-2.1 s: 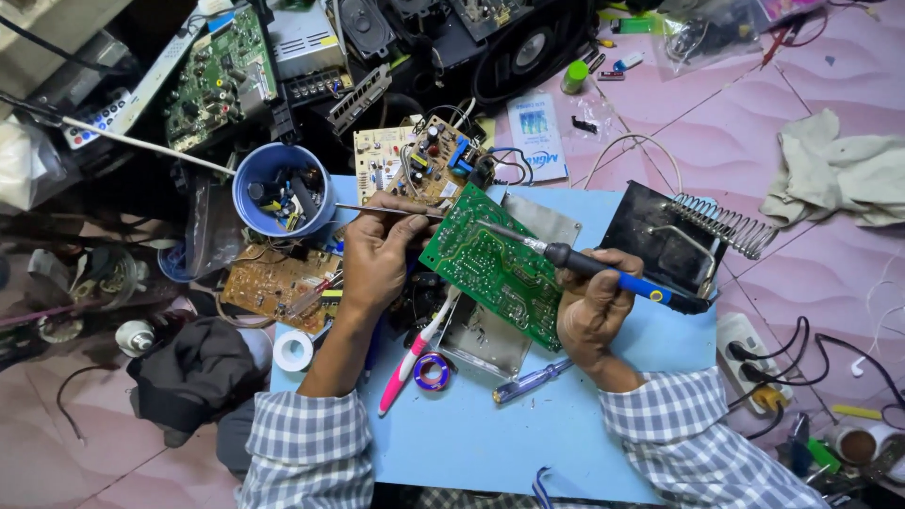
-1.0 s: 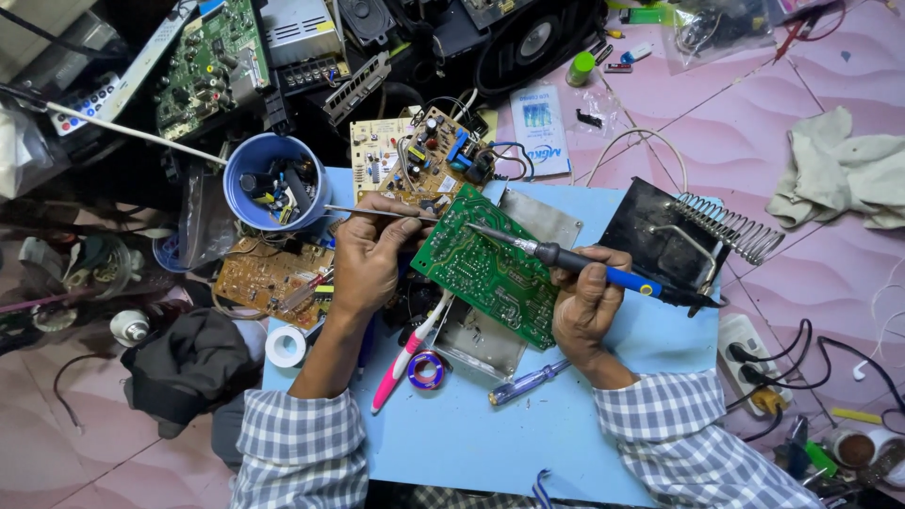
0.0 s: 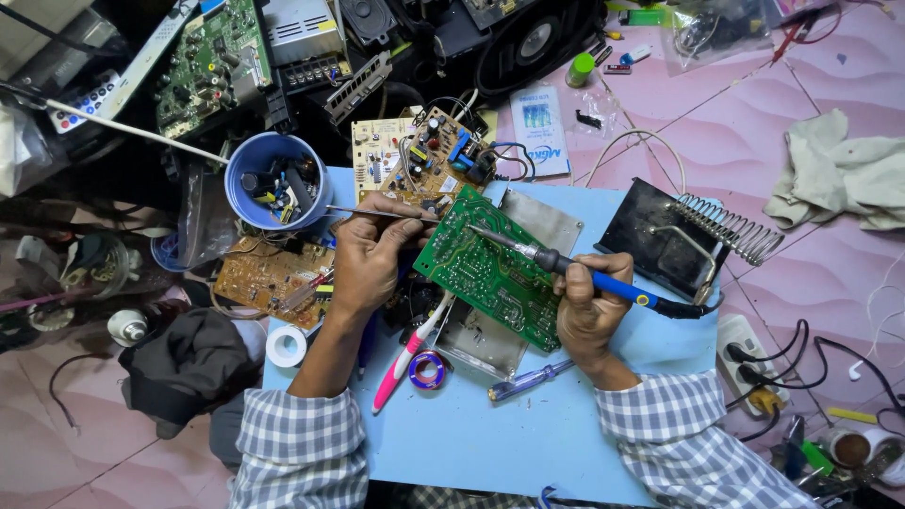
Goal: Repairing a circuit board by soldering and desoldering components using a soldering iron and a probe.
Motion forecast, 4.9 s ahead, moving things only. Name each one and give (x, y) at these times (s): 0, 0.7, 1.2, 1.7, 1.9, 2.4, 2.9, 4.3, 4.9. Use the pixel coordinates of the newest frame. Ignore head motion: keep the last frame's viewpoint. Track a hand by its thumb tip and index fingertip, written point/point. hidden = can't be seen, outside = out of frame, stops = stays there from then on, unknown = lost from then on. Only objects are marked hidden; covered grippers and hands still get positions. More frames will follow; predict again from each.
right hand: (578, 262)/(581, 266) (580, 264)/(585, 270) (578, 264)/(584, 270) (571, 264)/(574, 266) (570, 263)/(573, 265) (571, 263)/(576, 267) (577, 264)/(578, 270) (560, 283)/(571, 283) (564, 283)/(571, 281)

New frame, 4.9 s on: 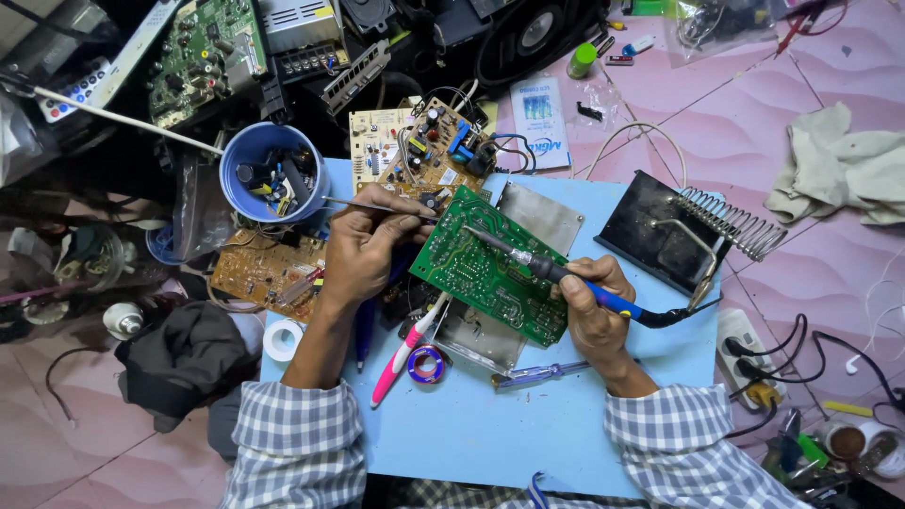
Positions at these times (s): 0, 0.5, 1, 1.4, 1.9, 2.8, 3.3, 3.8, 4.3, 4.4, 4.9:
green circuit board: (489, 264) (491, 274) (488, 279) (490, 277) (491, 278) (506, 278) (532, 261) (520, 274) (514, 285) (511, 284) (533, 273)
blue-handled soldering iron: (566, 279) (570, 279) (567, 279) (577, 275) (564, 264) (568, 263) (591, 236) (580, 249) (582, 270) (584, 272) (603, 250)
metal tweezers: (378, 208) (380, 216) (382, 211) (381, 203) (382, 205) (376, 218) (380, 246) (441, 236) (429, 232) (430, 233) (396, 215)
left hand: (416, 212)/(416, 210) (420, 223)/(417, 224) (421, 225)/(421, 226) (416, 221)/(418, 219) (418, 220)/(419, 217) (423, 230)/(428, 231) (420, 247)/(421, 238) (472, 261)/(480, 242) (464, 253)/(466, 259) (465, 256)/(465, 262) (413, 226)/(434, 211)
right hand: (566, 278)/(572, 276) (578, 275)/(578, 275) (575, 276)/(576, 276) (591, 274)/(576, 264) (513, 333)/(541, 272) (512, 337)/(553, 279) (562, 336)/(593, 242) (535, 341)/(575, 257) (519, 350)/(566, 293) (520, 352)/(568, 295) (546, 350)/(596, 266)

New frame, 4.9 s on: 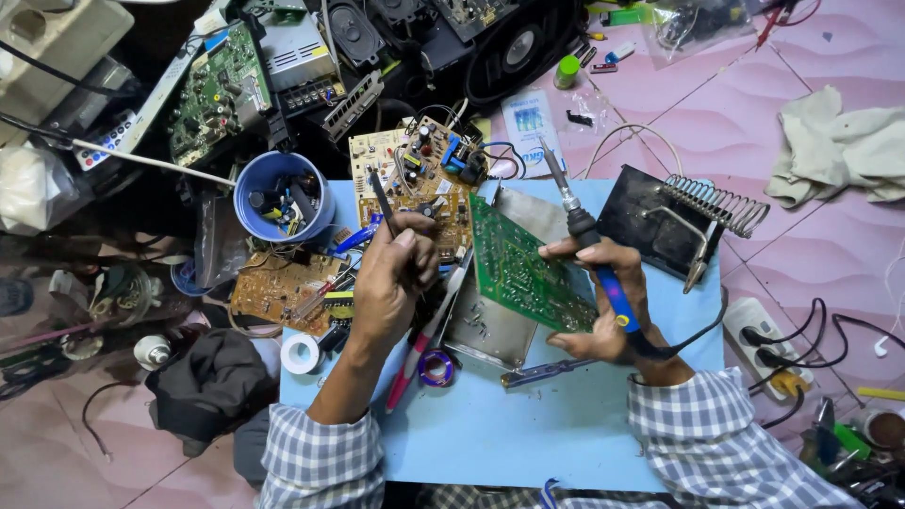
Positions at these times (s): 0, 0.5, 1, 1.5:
green circuit board: (526, 269) (550, 255) (529, 259) (519, 272)
blue-handled soldering iron: (590, 240) (604, 228) (585, 235) (577, 248)
metal tweezers: (392, 226) (448, 290) (426, 330) (408, 249)
left hand: (408, 234)/(428, 220) (459, 253)/(462, 243) (455, 312)/(466, 275) (435, 252)/(448, 233)
right hand: (545, 342)/(585, 256) (575, 326)/(603, 233) (568, 336)/(585, 241) (544, 337)/(571, 261)

